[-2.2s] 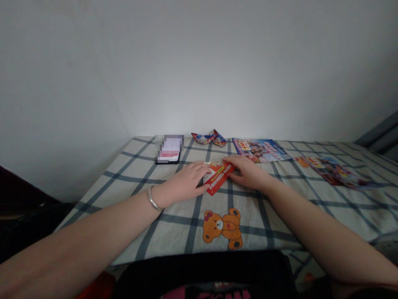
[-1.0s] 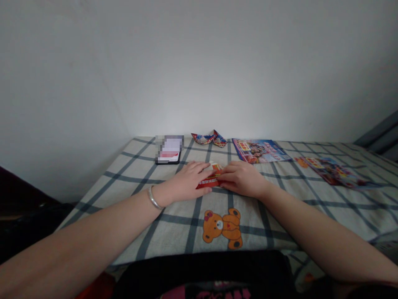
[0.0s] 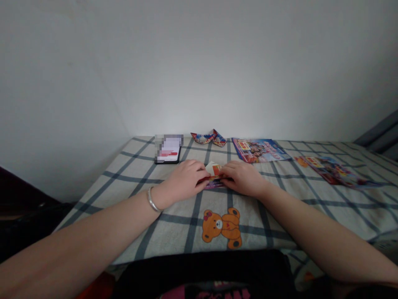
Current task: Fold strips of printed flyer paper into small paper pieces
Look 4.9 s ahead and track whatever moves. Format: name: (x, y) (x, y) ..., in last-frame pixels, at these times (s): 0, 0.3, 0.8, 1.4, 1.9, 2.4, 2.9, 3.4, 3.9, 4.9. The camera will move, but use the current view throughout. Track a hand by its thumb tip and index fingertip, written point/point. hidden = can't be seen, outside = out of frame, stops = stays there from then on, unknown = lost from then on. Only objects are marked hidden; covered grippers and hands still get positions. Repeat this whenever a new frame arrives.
left hand: (209, 182)/(209, 179) (208, 180)/(204, 179) (207, 174)/(199, 176) (205, 174)/(199, 175) (206, 177)/(212, 175) (207, 181)/(214, 181) (206, 182)/(214, 181) (206, 181)/(211, 182) (194, 181)/(192, 187) (200, 176)/(204, 167)
right hand: (222, 180)/(221, 178) (224, 178)/(223, 179) (222, 173)/(224, 173) (221, 171)/(225, 172) (221, 172)/(225, 171) (223, 175)/(219, 175) (232, 177)/(227, 181) (239, 176)/(234, 179) (241, 175)/(235, 178) (227, 173)/(226, 168)

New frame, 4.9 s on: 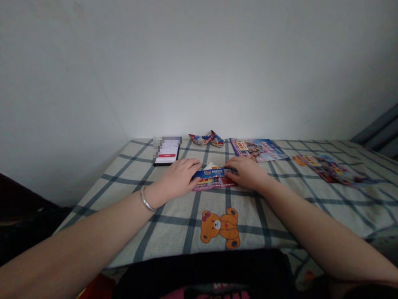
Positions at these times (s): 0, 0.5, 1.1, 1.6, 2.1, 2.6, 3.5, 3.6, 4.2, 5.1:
folded printed flyer paper: (213, 178) (211, 179) (211, 173) (212, 170) (212, 175) (212, 175) (212, 175) (212, 175) (213, 175) (211, 170)
left hand: (198, 177)/(202, 168) (202, 181)/(206, 170) (198, 171)/(201, 164) (197, 166)/(200, 168) (198, 177)/(201, 180) (197, 178)/(200, 181) (204, 192)/(214, 185) (204, 192)/(214, 186) (205, 191)/(214, 188) (207, 191)/(217, 184)
right hand: (225, 173)/(224, 169) (222, 178)/(218, 170) (228, 169)/(225, 166) (228, 166)/(225, 167) (227, 176)/(225, 178) (227, 179)/(224, 181) (222, 183)/(221, 183) (222, 182)/(221, 181) (221, 180)/(223, 180) (223, 176)/(222, 176)

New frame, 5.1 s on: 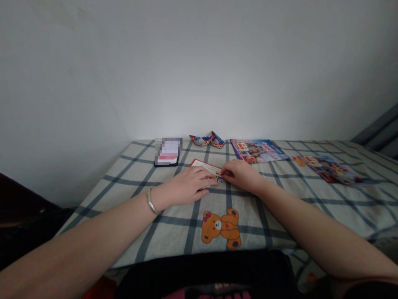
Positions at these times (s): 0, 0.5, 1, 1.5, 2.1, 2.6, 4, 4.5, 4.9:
folded printed flyer paper: (211, 171) (212, 171) (212, 171) (213, 172) (213, 173) (212, 172) (210, 182) stops
left hand: (207, 191)/(217, 185) (208, 192)/(217, 184) (208, 190)/(217, 185) (204, 189)/(215, 186) (204, 191)/(214, 184) (209, 196)/(217, 189) (204, 180)/(209, 170) (202, 178)/(205, 168) (203, 178)/(208, 170)
right hand: (223, 177)/(223, 177) (224, 183)/(221, 186) (230, 181)/(225, 184) (233, 180)/(227, 184) (235, 177)/(229, 179) (221, 177)/(220, 169) stops

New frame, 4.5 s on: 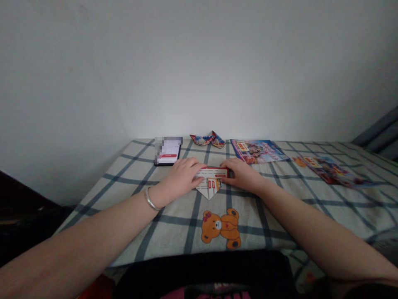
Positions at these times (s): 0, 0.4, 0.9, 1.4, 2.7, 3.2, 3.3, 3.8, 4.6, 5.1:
folded printed flyer paper: (210, 181) (210, 182) (210, 184) (211, 185) (213, 188) (215, 184) (215, 175) (214, 171) (217, 173) (214, 178)
left hand: (202, 177)/(205, 167) (203, 178)/(208, 170) (206, 180)/(208, 178) (207, 188)/(210, 177) (210, 198)/(212, 183) (209, 196)/(216, 184) (208, 188)/(213, 184) (208, 188)/(214, 186) (207, 187)/(215, 177) (209, 189)/(211, 185)
right hand: (221, 180)/(221, 172) (221, 180)/(219, 171) (222, 180)/(217, 172) (221, 181)/(216, 178) (221, 185)/(218, 181) (221, 182)/(218, 172) (223, 179)/(218, 166) (223, 179)/(216, 164) (224, 178)/(218, 178) (223, 184)/(217, 183)

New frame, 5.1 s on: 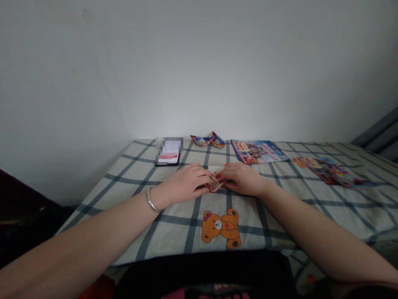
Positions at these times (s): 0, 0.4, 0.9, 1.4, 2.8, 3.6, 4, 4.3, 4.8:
left hand: (209, 190)/(211, 185) (213, 197)/(205, 185) (203, 182)/(205, 181) (208, 183)/(204, 182) (208, 182)/(216, 184) (206, 184)/(210, 181) stops
right hand: (223, 184)/(217, 184) (217, 186)/(218, 186) (224, 183)/(218, 183) (218, 180)/(222, 182) (219, 176)/(220, 175) (219, 178)/(215, 180) (226, 178)/(221, 181) (234, 177)/(228, 181) (240, 177)/(234, 180)

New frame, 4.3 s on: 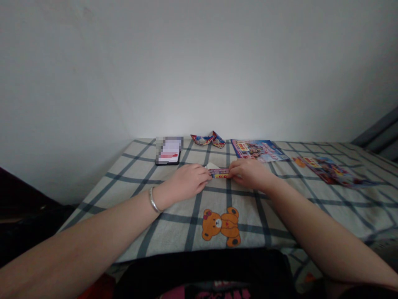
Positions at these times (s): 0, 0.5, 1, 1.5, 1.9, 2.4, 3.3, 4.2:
left hand: (207, 182)/(211, 180) (207, 182)/(211, 180) (210, 189)/(215, 176) (204, 183)/(205, 179) (199, 179)/(193, 180) (198, 176)/(195, 177) (200, 173)/(208, 163) (200, 174)/(208, 174)
right hand: (234, 177)/(228, 180) (240, 176)/(234, 179) (226, 176)/(217, 176) (228, 175)/(219, 177) (230, 175)/(221, 177) (232, 173)/(230, 171) (224, 175)/(220, 167) (226, 177)/(223, 174)

